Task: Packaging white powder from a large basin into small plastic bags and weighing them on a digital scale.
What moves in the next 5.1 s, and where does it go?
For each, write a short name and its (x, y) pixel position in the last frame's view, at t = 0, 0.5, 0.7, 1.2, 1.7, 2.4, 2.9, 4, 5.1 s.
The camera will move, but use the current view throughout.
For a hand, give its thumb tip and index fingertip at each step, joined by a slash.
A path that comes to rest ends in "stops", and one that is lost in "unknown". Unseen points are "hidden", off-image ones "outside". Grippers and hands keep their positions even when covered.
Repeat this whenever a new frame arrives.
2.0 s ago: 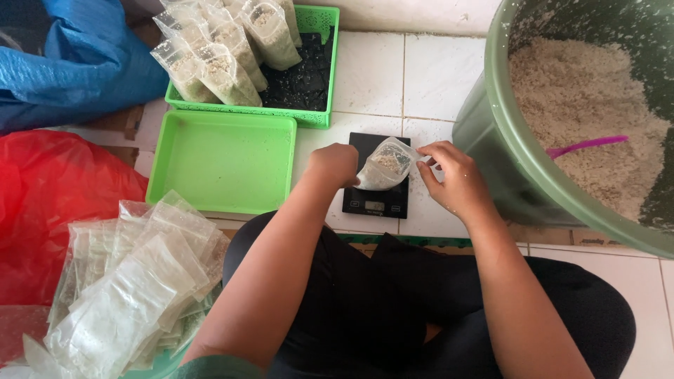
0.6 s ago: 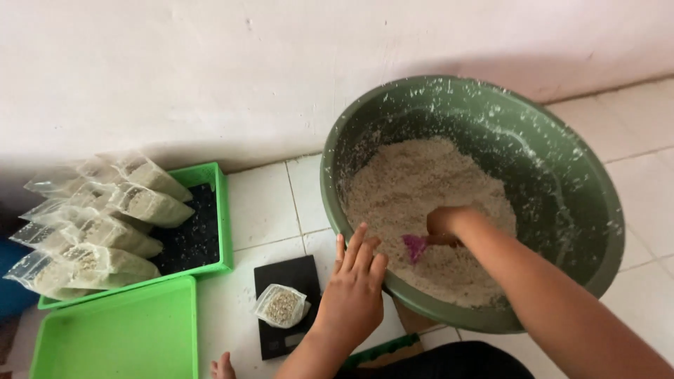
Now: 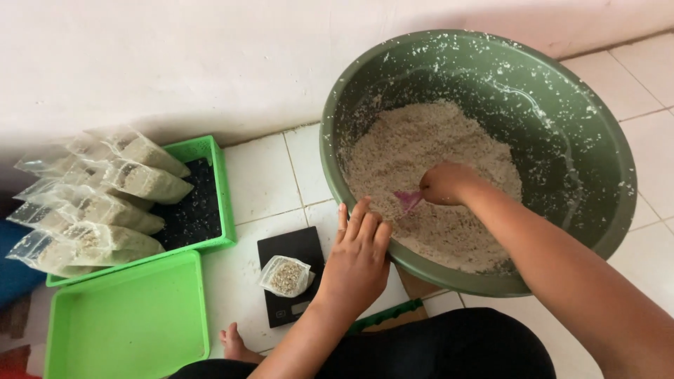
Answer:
purple plastic scoop: (409, 199) (420, 171) (417, 169) (421, 165) (431, 169) (318, 257) (318, 258) (299, 268) (333, 243)
left hand: (385, 249)/(385, 235) (387, 250)/(385, 236) (386, 248)/(386, 233) (372, 245)/(394, 214) (357, 242)/(356, 194) (263, 279)/(265, 273) (277, 253)/(279, 251) (263, 272)/(261, 278) (262, 255)/(263, 258)
right hand: (422, 189)/(428, 196) (445, 171)/(451, 183) (443, 167)/(451, 181) (444, 163)/(451, 177) (462, 178)/(464, 181) (346, 272)/(353, 271) (341, 281)/(349, 273) (306, 261)/(317, 265) (360, 266)/(360, 269)

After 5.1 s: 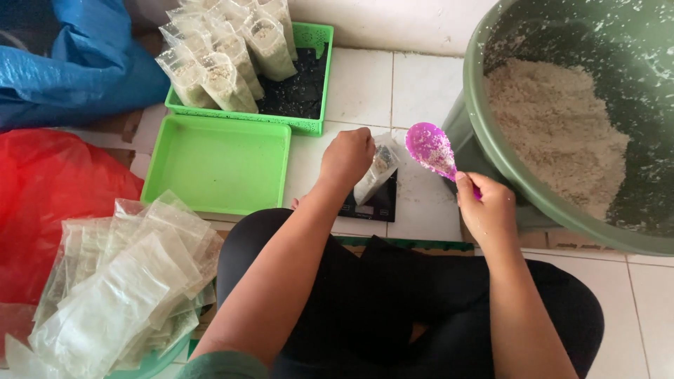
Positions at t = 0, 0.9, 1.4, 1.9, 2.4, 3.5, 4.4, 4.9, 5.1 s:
purple plastic scoop: (437, 155) (440, 154) (605, 39) (510, 122) (524, 128) (485, 108) (445, 133) (426, 144) (428, 156)
left hand: (370, 142)/(366, 148) (369, 127)/(351, 136) (475, 135)/(506, 101) (482, 132)/(506, 117) (486, 136)/(512, 116) (368, 125)/(354, 128) (371, 142)/(366, 149) (368, 121)/(364, 130) (358, 108)/(359, 117)
right hand: (461, 179)/(456, 184) (463, 176)/(456, 187) (647, 62)/(626, 81) (540, 131)/(530, 134) (541, 128)/(551, 137) (532, 113)/(514, 127) (400, 144)/(402, 154) (455, 163)/(451, 161) (450, 178)/(444, 177)

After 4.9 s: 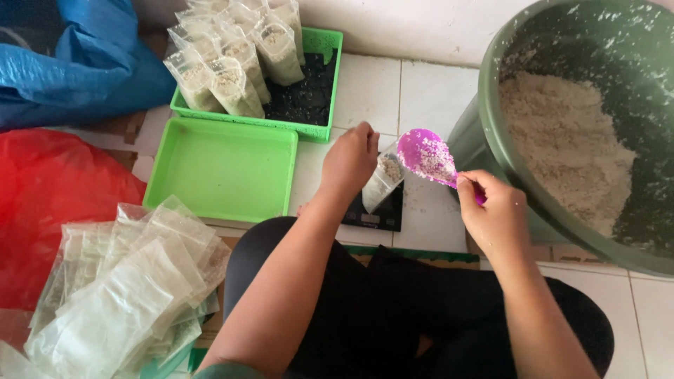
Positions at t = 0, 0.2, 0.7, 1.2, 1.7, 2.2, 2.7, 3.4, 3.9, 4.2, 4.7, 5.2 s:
purple plastic scoop: (434, 161) (434, 171) (444, 169) (486, 203) (550, 145) (524, 155) (537, 133) (537, 128) (566, 109) (537, 136) (436, 157) (477, 138)
left hand: (376, 135)/(370, 144) (366, 122)/(366, 130) (371, 128)/(368, 135) (377, 134)/(392, 117) (507, 151)/(540, 135) (498, 151)/(525, 145) (495, 156)/(523, 148) (504, 158)/(526, 147) (506, 166)/(527, 151) (395, 139)/(393, 131) (390, 157)/(384, 157) (388, 155)/(381, 155)
right hand: (463, 181)/(459, 178) (456, 194)/(449, 193) (465, 193)/(457, 191) (527, 223)/(514, 217) (583, 146)/(584, 152) (540, 151)/(539, 156) (561, 137)/(565, 144) (562, 134)/(569, 142) (602, 126)/(600, 138) (586, 151)/(571, 172) (472, 165)/(468, 177) (429, 151)/(423, 166)

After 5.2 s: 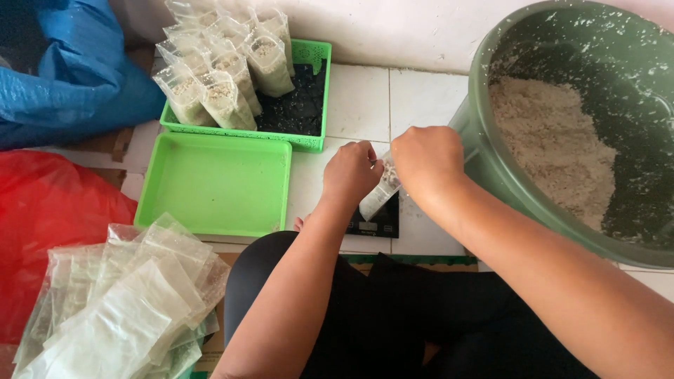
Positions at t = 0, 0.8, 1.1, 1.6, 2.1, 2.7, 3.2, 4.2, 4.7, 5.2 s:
purple plastic scoop: (463, 144) (527, 112) (562, 133) (525, 146) (504, 157) (542, 125) (490, 143) (421, 158) (413, 158) (435, 150)
left hand: (378, 163)/(371, 164) (366, 143)/(374, 137) (417, 143)/(428, 125) (522, 150)/(518, 143) (519, 155)/(518, 147) (490, 138)/(521, 97) (384, 149)/(372, 155) (382, 154)/(371, 154) (369, 155)/(372, 151) (372, 150)/(371, 149)
right hand: (418, 158)/(413, 173) (568, 128)/(562, 130) (599, 139)/(597, 145) (557, 152)/(550, 152) (524, 155)/(521, 157) (575, 132)/(569, 136) (532, 155)/(520, 164) (458, 165)/(456, 184) (446, 175)/(443, 183) (464, 172)/(464, 174)

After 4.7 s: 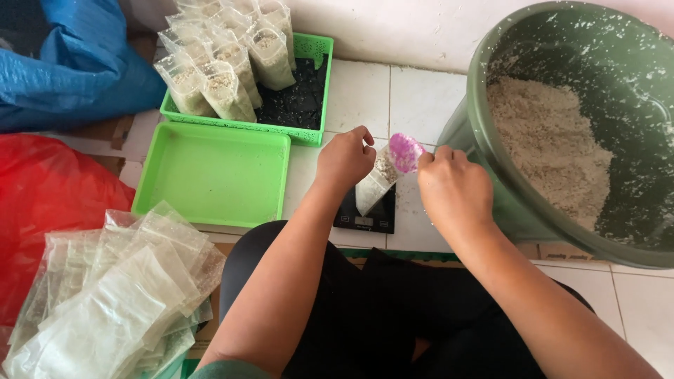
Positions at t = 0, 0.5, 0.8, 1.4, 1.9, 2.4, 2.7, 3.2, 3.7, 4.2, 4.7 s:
purple plastic scoop: (409, 155) (431, 147) (441, 165) (436, 163) (441, 160) (576, 151) (531, 134) (482, 137) (535, 131) (497, 139) (404, 166)
left hand: (367, 151)/(369, 147) (369, 146)/(369, 145) (374, 152)/(377, 147) (372, 147)/(378, 142) (370, 144)/(378, 136) (408, 153)/(430, 147) (475, 165)/(518, 133) (488, 157)/(515, 140) (472, 161)/(513, 130) (369, 134)/(366, 135) (374, 156)/(372, 159)
right hand: (441, 172)/(437, 180) (458, 170)/(458, 172) (461, 187)/(461, 184) (452, 189)/(451, 183) (455, 186)/(451, 185) (610, 190)/(595, 191) (563, 145)/(558, 153) (498, 143)/(497, 144) (566, 141)/(554, 147) (541, 155)/(526, 164) (428, 174)/(428, 179)

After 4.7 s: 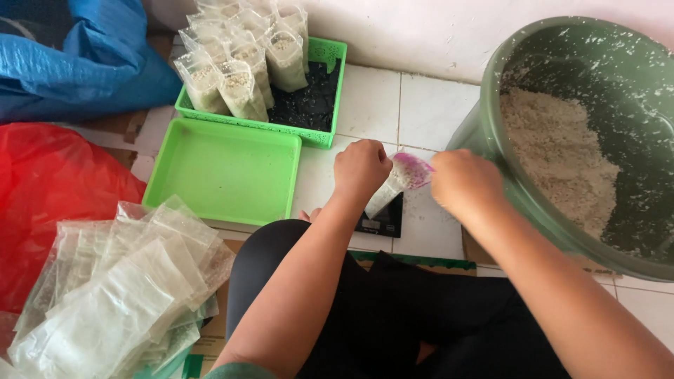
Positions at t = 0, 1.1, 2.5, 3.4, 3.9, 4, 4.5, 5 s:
purple plastic scoop: (414, 172) (408, 169) (435, 161) (415, 167) (410, 171) (416, 168) (427, 160) (430, 162)
left hand: (384, 161)/(382, 164) (383, 162)/(376, 164) (372, 159)/(373, 157) (374, 187)/(372, 170) (373, 186)/(371, 170) (371, 183)/(370, 168) (366, 169)/(364, 161) (371, 155)/(371, 148)
right hand: (438, 181)/(437, 186) (433, 178)/(431, 187) (454, 183)/(457, 175) (435, 192)/(434, 184) (432, 190)/(431, 190) (440, 187)/(438, 187) (446, 182)/(446, 179) (452, 183)/(450, 180)

